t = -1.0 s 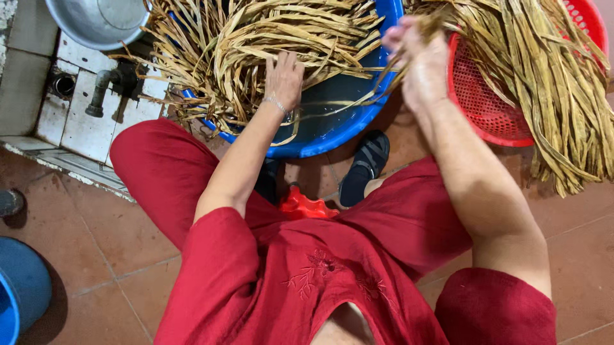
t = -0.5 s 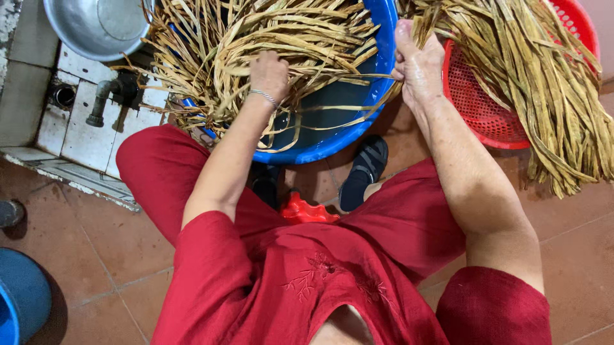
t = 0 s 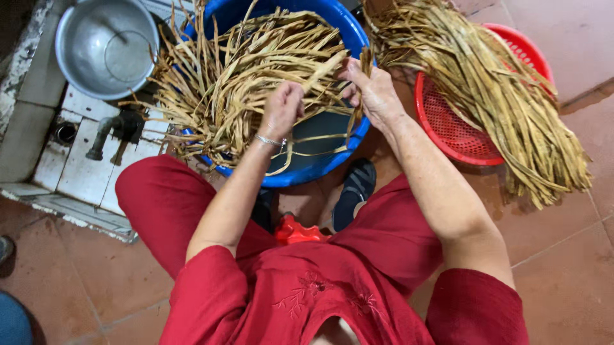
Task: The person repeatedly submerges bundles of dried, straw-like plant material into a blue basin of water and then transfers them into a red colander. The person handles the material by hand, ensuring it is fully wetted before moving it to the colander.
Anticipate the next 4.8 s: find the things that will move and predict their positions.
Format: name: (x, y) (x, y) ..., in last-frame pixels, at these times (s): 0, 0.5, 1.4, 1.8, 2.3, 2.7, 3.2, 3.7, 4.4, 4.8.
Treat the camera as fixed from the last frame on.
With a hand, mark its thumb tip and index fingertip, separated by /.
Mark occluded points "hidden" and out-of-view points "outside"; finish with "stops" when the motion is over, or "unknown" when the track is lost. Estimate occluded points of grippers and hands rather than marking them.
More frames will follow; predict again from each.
bunch of long dried plant strips: (361, 88) (390, 70) (438, 85) (431, 91) (385, 96) (382, 91) (375, 78) (404, 77) (442, 94) (445, 97)
left hand: (302, 88)/(304, 94) (379, 61)/(379, 59) (347, 146)/(342, 144) (289, 155)/(290, 152) (293, 106)/(296, 95) (300, 91)/(299, 93) (364, 73)/(368, 82) (395, 87)/(391, 96) (335, 156)/(333, 157) (297, 157)/(291, 157)
right hand: (350, 66)/(344, 67) (382, 44)/(372, 45) (515, 33)/(507, 38) (509, 36)/(494, 40) (393, 52)/(383, 58) (375, 55)/(368, 65) (372, 53)/(365, 56) (429, 35)/(415, 37) (530, 54)/(520, 53) (554, 64)/(542, 62)

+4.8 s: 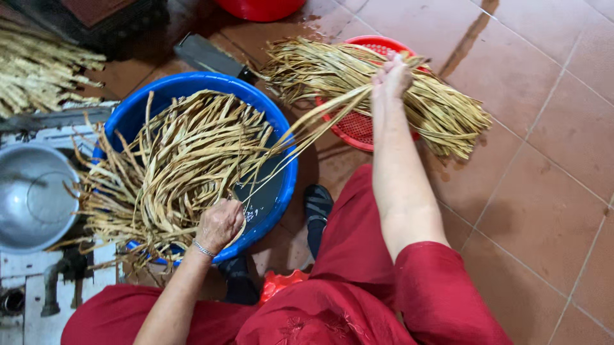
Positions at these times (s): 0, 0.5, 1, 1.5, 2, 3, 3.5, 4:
bunch of long dried plant strips: (336, 107) (328, 108) (281, 124) (266, 148) (264, 155) (259, 139) (253, 127) (282, 121)
left hand: (243, 211)/(238, 213) (223, 220)/(223, 215) (237, 167)/(235, 161) (231, 173)/(230, 171) (234, 158)/(242, 165) (247, 121)/(254, 120) (245, 136)/(250, 142) (231, 184)/(233, 191)
right hand: (400, 50)/(391, 51) (378, 46)/(373, 54) (272, 97)/(268, 102) (243, 130)/(246, 133) (236, 130)/(236, 134) (244, 113)/(239, 115) (248, 83)/(242, 95) (319, 57)/(306, 65)

